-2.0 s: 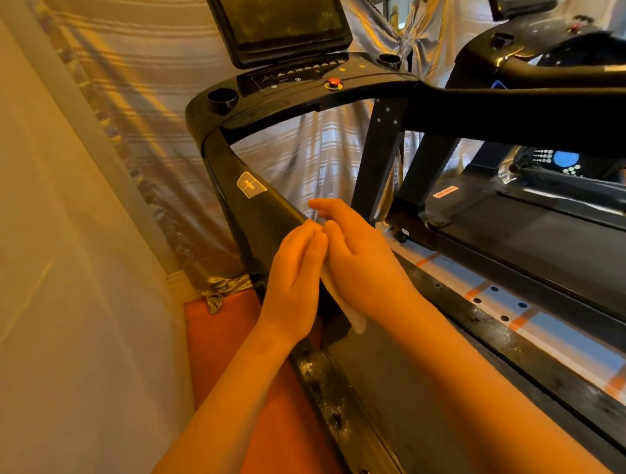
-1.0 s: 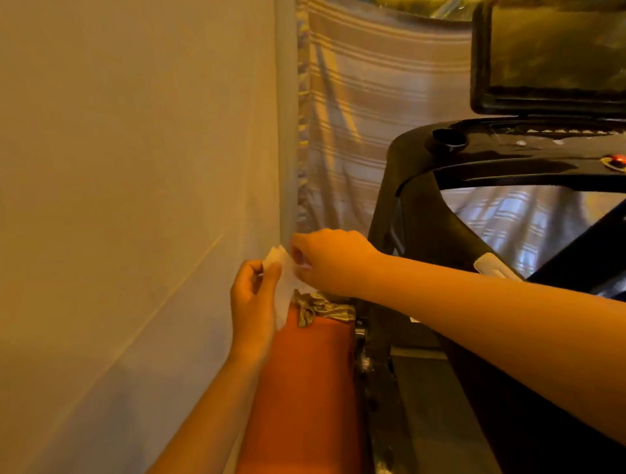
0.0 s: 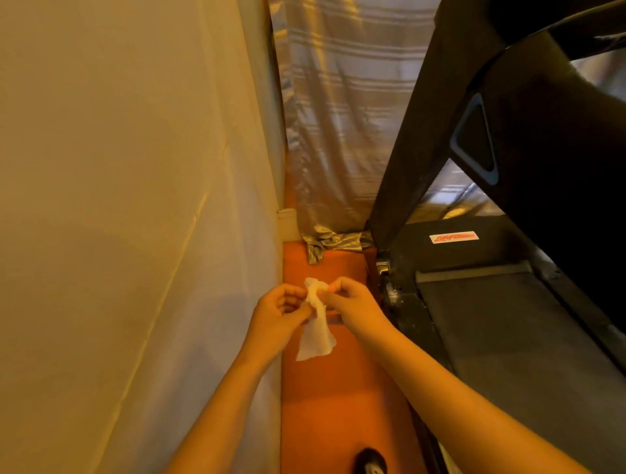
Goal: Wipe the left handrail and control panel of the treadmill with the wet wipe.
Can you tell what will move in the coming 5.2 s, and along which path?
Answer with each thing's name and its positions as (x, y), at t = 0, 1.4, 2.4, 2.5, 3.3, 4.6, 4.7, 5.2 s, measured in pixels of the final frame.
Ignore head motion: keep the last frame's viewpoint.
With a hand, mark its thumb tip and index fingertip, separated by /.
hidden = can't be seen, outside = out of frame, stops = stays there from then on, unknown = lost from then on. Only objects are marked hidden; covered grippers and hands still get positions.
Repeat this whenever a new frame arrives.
white wet wipe: (316, 323) (365, 269) (401, 285) (397, 286) (404, 275) (398, 268) (397, 270) (398, 283)
left hand: (313, 304)/(309, 297) (366, 257)/(363, 254) (384, 283)/(381, 285) (385, 283)/(382, 285) (390, 275)/(375, 268) (389, 270)/(375, 266) (388, 269)/(375, 266) (381, 274)/(376, 266)
right hand: (318, 293)/(325, 297) (376, 255)/(376, 257) (422, 267)/(429, 262) (416, 266)/(423, 259) (400, 264)/(409, 257) (385, 263)/(394, 251) (384, 266)/(395, 253) (388, 286)/(394, 274)

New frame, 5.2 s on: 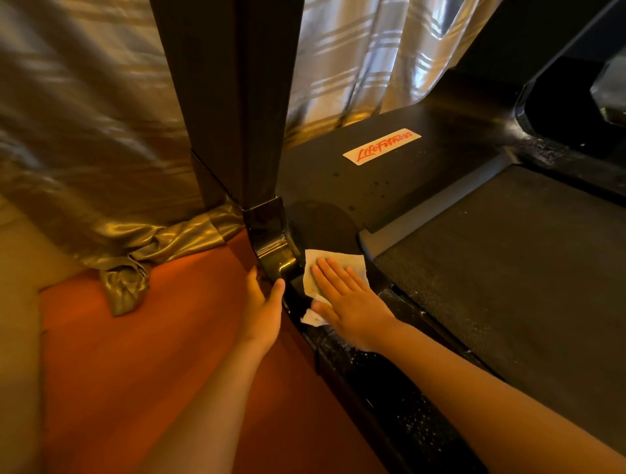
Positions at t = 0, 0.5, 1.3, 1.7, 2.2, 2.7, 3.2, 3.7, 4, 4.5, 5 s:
white wet wipe: (335, 283) (335, 282) (346, 320) (352, 321) (360, 370) (378, 357) (376, 342) (376, 335) (379, 327) (368, 331) (372, 336)
left hand: (278, 276)/(259, 261) (320, 321)/(314, 318) (297, 308)/(291, 311) (333, 327)/(331, 326) (351, 416)/(335, 399) (306, 326)/(294, 290) (310, 321)/(300, 278) (310, 328)/(300, 281) (308, 322)/(300, 279) (308, 326)/(301, 281) (308, 316)/(303, 281)
right hand: (314, 303)/(314, 262) (314, 301)/(316, 263) (369, 333)/(353, 289) (378, 296)/(388, 273) (373, 324)/(384, 317) (332, 353)/(360, 303) (338, 334)/(369, 293) (344, 323)/(373, 290) (352, 313)/(382, 282) (335, 320)/(368, 286) (343, 328)/(367, 289)

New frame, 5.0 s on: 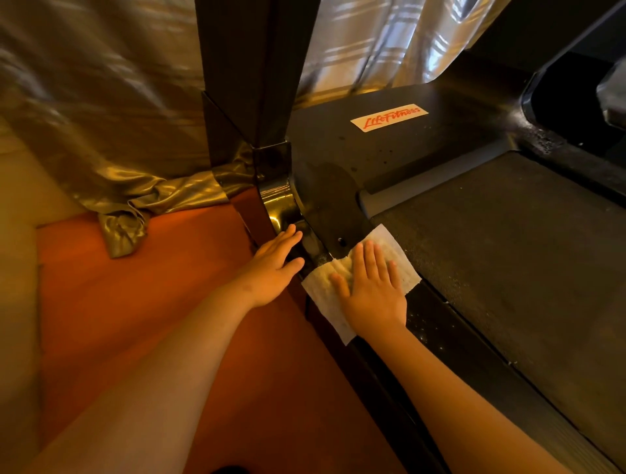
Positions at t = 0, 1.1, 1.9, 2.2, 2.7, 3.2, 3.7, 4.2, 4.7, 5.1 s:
white wet wipe: (361, 281) (350, 266) (330, 239) (339, 261) (336, 265) (353, 273) (381, 308) (361, 283) (352, 264) (350, 271)
left hand: (304, 257)/(302, 227) (297, 264)/(301, 227) (284, 242)/(289, 211) (286, 243)/(289, 211) (280, 243)/(288, 211) (280, 244)/(288, 212) (285, 243)/(289, 210) (288, 248)/(288, 212) stops
right hand: (336, 270)/(361, 240) (319, 255)/(342, 227) (301, 228)/(321, 204) (311, 259)/(331, 227) (303, 266)/(324, 227) (321, 263)/(346, 235) (340, 298)/(372, 262) (312, 268)/(360, 238) (297, 258)/(336, 222) (303, 261)/(331, 224)

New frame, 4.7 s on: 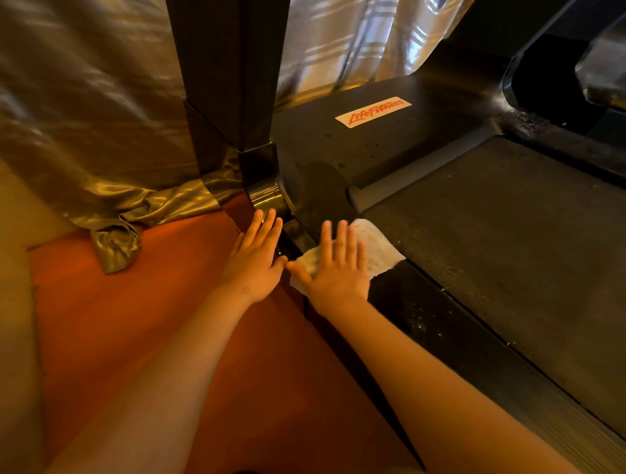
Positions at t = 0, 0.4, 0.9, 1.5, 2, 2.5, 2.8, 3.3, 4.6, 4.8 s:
white wet wipe: (346, 259) (345, 266) (355, 262) (363, 262) (355, 256) (345, 260) (373, 279) (358, 267) (359, 265) (366, 275)
left hand: (285, 251)/(279, 212) (285, 251)/(279, 213) (294, 247)/(294, 217) stops
right hand: (291, 258)/(327, 219) (297, 260)/(322, 222) (329, 247)/(372, 230) (343, 253)/(377, 229) (335, 252)/(337, 222) (328, 265)/(318, 232) (344, 276)/(364, 243) (308, 271)/(362, 235) (305, 276)/(363, 232) (315, 295)/(364, 241)

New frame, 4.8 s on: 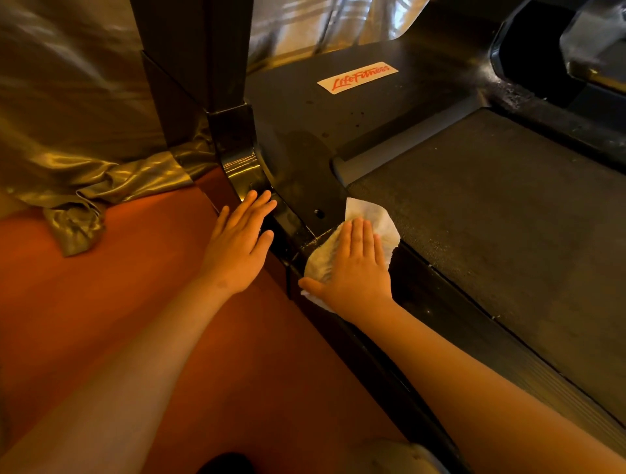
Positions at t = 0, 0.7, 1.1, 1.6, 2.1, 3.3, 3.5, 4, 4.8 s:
white wet wipe: (352, 252) (370, 265) (430, 334) (371, 264) (441, 332) (408, 298) (429, 324) (443, 346) (386, 295)
left hand: (268, 225)/(274, 195) (299, 230)/(295, 199) (343, 250)/(349, 217) (340, 247)/(349, 217) (335, 250)/(345, 222) stops
right hand: (298, 275)/(350, 216) (316, 273)/(372, 225) (379, 347)/(414, 303) (326, 267)/(371, 226) (381, 349)/(432, 289) (350, 302)/(407, 251) (369, 346)/(415, 282) (393, 369)/(441, 286) (334, 302)/(392, 243)

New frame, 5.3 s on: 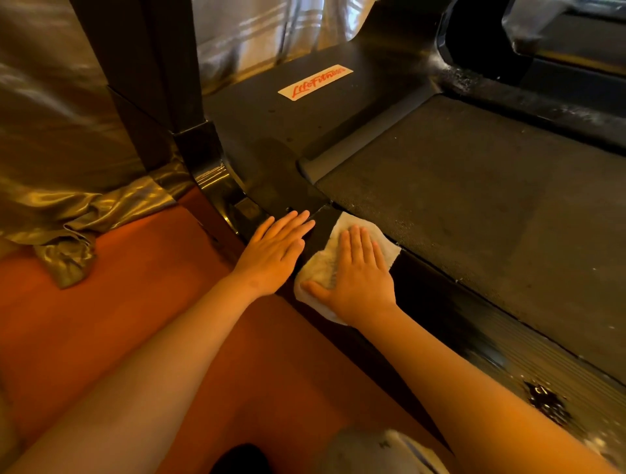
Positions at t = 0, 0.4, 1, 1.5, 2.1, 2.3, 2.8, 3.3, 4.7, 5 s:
white wet wipe: (346, 266) (462, 350) (496, 372) (510, 366) (469, 348) (484, 363) (615, 446) (569, 399) outside (537, 404)
left hand: (300, 235)/(313, 215) (327, 239)/(317, 212) (415, 285)/(415, 258) (409, 282)/(412, 260) stops
right hand: (303, 276)/(347, 224) (409, 362)/(448, 307) (435, 338)/(478, 316) (485, 344)/(497, 302) (435, 312)/(464, 281) (444, 339)/(458, 308) (568, 416)/(596, 368) (531, 348)/(548, 316) outside/(572, 407) (469, 413)/(503, 348)

